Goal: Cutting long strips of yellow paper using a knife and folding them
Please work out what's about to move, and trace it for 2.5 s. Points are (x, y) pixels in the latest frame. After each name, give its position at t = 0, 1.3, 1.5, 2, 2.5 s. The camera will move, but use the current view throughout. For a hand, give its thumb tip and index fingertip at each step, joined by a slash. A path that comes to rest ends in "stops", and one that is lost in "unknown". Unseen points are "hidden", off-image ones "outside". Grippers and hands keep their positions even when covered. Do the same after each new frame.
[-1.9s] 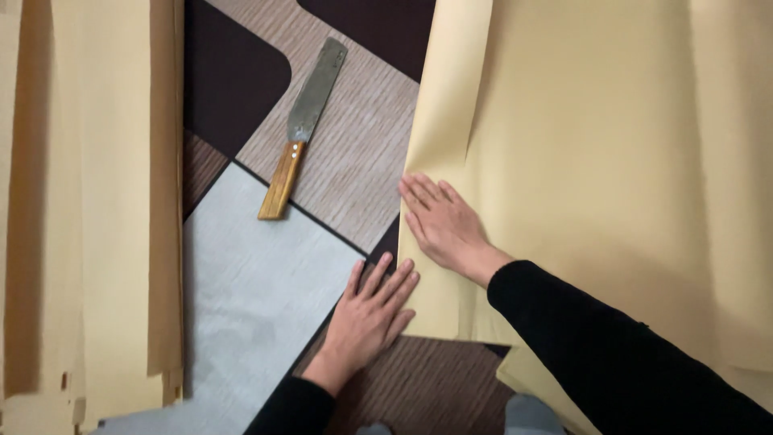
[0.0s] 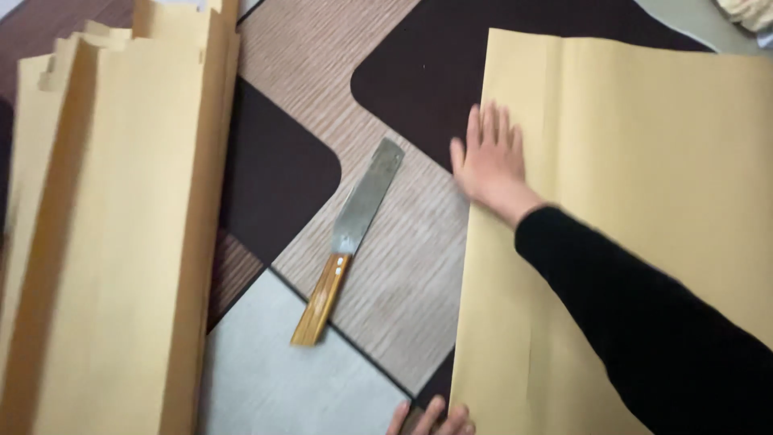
knife with wooden handle: (348, 239) (348, 239) (347, 240) (338, 434) outside
large yellow paper sheet: (628, 242) (643, 315) stops
left hand: outside/(470, 421) outside (360, 311)/(336, 285) outside outside
right hand: (454, 146)/(476, 111) (448, 313)/(440, 277) (447, 311)/(439, 276) (449, 313)/(438, 279) (444, 322)/(439, 286)

